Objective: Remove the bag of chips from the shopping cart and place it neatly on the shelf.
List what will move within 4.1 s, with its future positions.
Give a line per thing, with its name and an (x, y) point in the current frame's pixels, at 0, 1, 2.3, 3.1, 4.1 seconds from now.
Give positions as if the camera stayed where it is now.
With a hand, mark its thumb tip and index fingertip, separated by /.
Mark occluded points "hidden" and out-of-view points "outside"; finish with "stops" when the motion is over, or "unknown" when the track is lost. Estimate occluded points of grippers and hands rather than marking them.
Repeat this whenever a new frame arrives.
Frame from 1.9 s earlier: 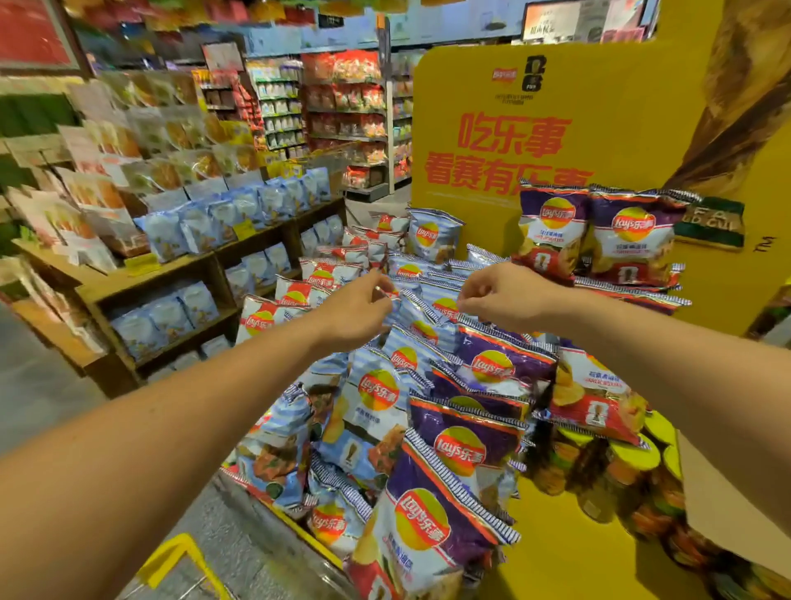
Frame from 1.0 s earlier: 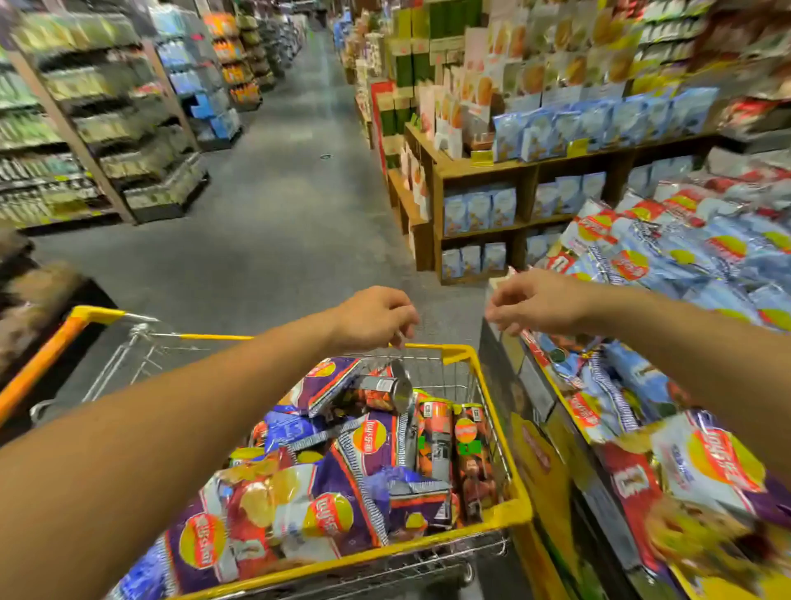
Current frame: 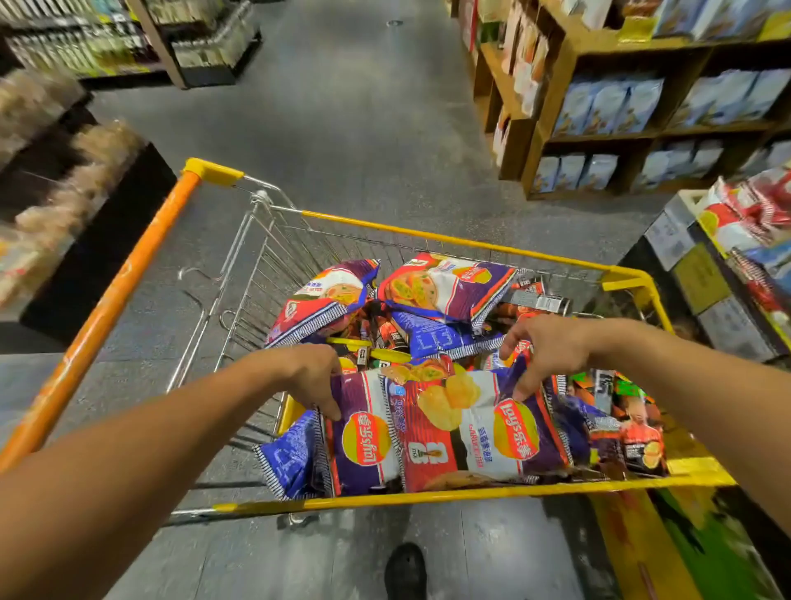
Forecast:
purple Lay's garlic butter chip bag: (365, 435) (534, 313) hidden hidden outside
purple Lay's garlic butter chip bag: (480, 427) (703, 374) hidden hidden hidden
left hand: (337, 422)/(331, 398) (640, 229)/(589, 242) unknown
right hand: (510, 400)/(503, 360) (694, 319)/(674, 283) unknown

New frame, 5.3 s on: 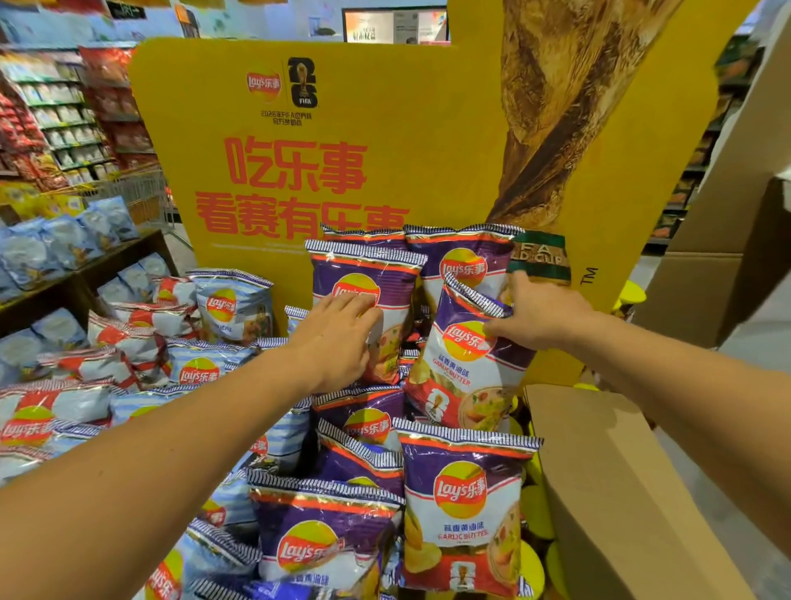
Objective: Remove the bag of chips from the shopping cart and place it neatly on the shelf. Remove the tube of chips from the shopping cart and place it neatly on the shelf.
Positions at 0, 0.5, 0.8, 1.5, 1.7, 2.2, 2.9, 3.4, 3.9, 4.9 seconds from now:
purple Lay's garlic butter chip bag: (470, 356) (446, 334) (448, 330) stops
left hand: (373, 342)/(383, 302) (370, 345)/(380, 312) (378, 334)/(377, 316) (290, 349)/(309, 336) (211, 401)/(240, 383) outside unknown
right hand: (483, 325)/(509, 295) (459, 304)/(447, 289) (452, 287)/(458, 256) (388, 353)/(405, 368) (314, 392)/(336, 404) outside unknown

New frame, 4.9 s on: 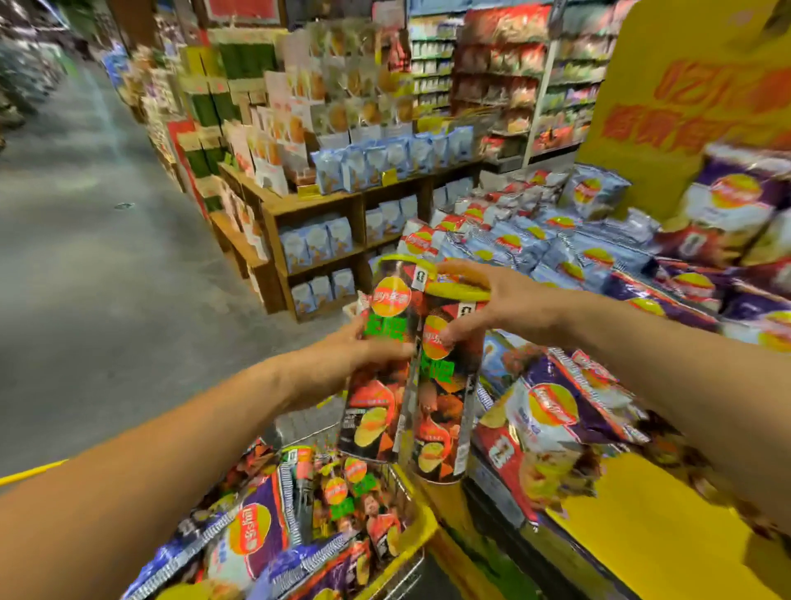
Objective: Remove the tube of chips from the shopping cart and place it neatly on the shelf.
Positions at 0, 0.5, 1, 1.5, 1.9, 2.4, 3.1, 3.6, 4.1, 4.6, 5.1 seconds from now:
black and red chip tube with yellow lid: (381, 361) (700, 345) (700, 451) (670, 441) (664, 446) (647, 438) stops
black and red chip tube with yellow lid: (446, 384) (771, 410) (775, 504) (703, 462) (706, 465) (699, 466) stops
black and red chip tube with yellow lid: (339, 505) (339, 505) (339, 505) (339, 505) (339, 505) (339, 505) (339, 505) (339, 505) (339, 505) (354, 538) (338, 493)
black and red chip tube with yellow lid: (373, 505) (373, 505) (373, 505) (373, 505) (373, 505) (373, 505) (373, 505) (373, 505) (373, 505) (371, 507) (358, 474)
left hand: (416, 368)/(407, 341) outside/(765, 278) (751, 465)/(730, 407) (682, 417)/(695, 394) (681, 436)/(711, 407) (710, 389)/(737, 378) (449, 383)/(451, 386) (275, 474)/(283, 462) (331, 466)/(317, 446) (347, 485)/(336, 484) (322, 468)/(337, 429)
right hand: (444, 337)/(428, 278) outside/(778, 276) outside (721, 448)/(751, 444) (768, 471)/(757, 438) (762, 398)/(756, 398) (488, 399)/(497, 410) (352, 466)/(361, 455) (345, 449)/(341, 430) (341, 469)/(349, 452) (351, 462)/(325, 420)

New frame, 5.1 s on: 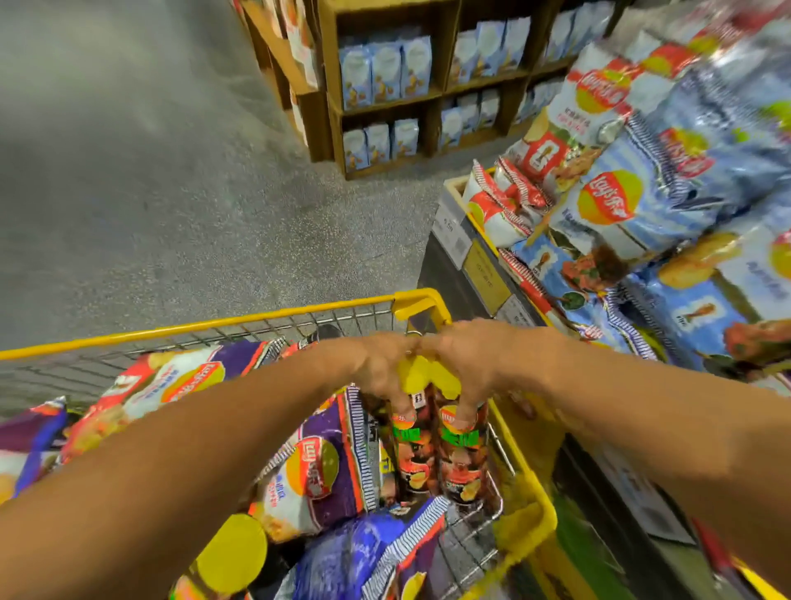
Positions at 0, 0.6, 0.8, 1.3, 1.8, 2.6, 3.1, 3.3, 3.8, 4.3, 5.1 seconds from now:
black and red chip tube with yellow lid: (413, 430) (571, 512) outside outside outside outside outside outside stops
black and red chip tube with yellow lid: (461, 439) (686, 557) outside outside outside outside outside stops
left hand: (409, 414)/(425, 359) (636, 432)/(615, 357) outside outside outside outside outside outside outside (680, 576)/(623, 539) (329, 417)/(320, 410)
right hand: (458, 428)/(417, 352) (719, 508)/(670, 358) outside outside outside outside outside outside outside outside (426, 427)/(443, 425)

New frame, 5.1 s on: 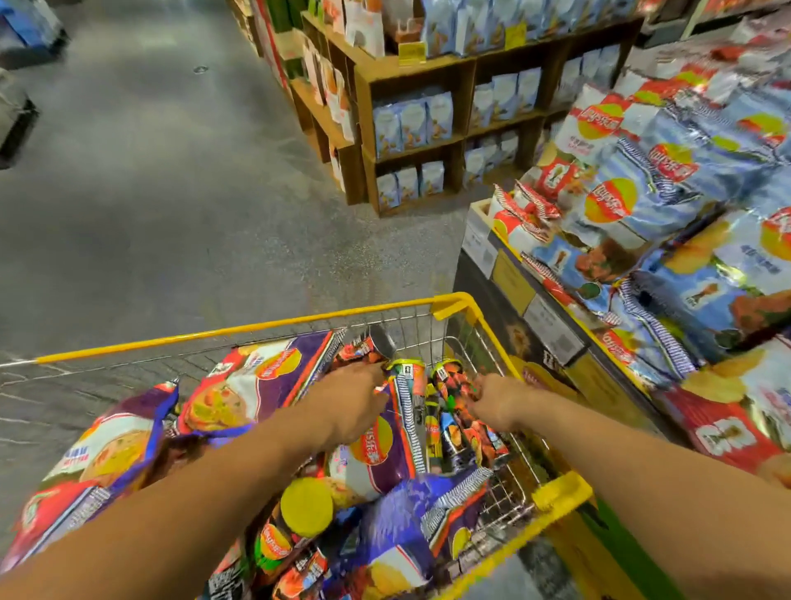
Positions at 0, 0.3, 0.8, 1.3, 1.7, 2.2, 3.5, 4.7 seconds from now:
dark green and blue chip tube with yellow lid: (410, 402) (410, 402) (415, 411) (426, 416) (437, 401) (595, 426) outside outside
black and red chip tube with yellow lid: (468, 414) (468, 414) (458, 418) (467, 424) (489, 398) (684, 455) outside outside
left hand: (384, 389)/(376, 386) (433, 393)/(399, 381) (422, 403)/(421, 389) (435, 354)/(422, 359) (457, 308)/(438, 314) (669, 326)/(625, 322) outside outside
right hand: (466, 402)/(481, 404) (458, 406)/(466, 411) (448, 426)/(472, 382) (448, 412)/(453, 387) (482, 368)/(482, 356) (682, 396)/(658, 367) outside outside

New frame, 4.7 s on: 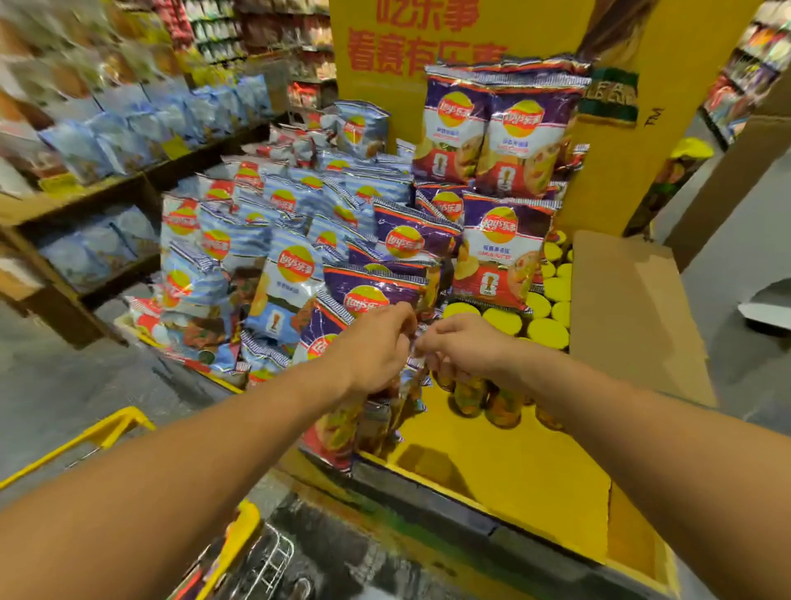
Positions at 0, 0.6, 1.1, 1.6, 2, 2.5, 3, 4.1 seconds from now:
dark green and blue chip tube with yellow lid: hidden hidden (128, 571) (128, 571) (128, 571) (115, 574) (26, 567) (69, 535)
dark green and blue chip tube with yellow lid: hidden hidden (203, 527) (203, 527) (203, 527) (178, 529) (139, 516) (234, 471)
left hand: (404, 332)/(411, 327) (73, 461)/(91, 449) (7, 559)/(42, 549) (108, 540)/(107, 543) (157, 525)/(137, 531) (139, 534)/(119, 541) (48, 504)/(37, 497) (149, 384)/(168, 385)
right hand: (416, 342)/(425, 357) (118, 451)/(124, 474) (96, 527)/(101, 540) (159, 529)/(165, 525) (182, 538)/(193, 519) (145, 563)/(191, 544) (132, 546)/(127, 517) (188, 446)/(216, 407)

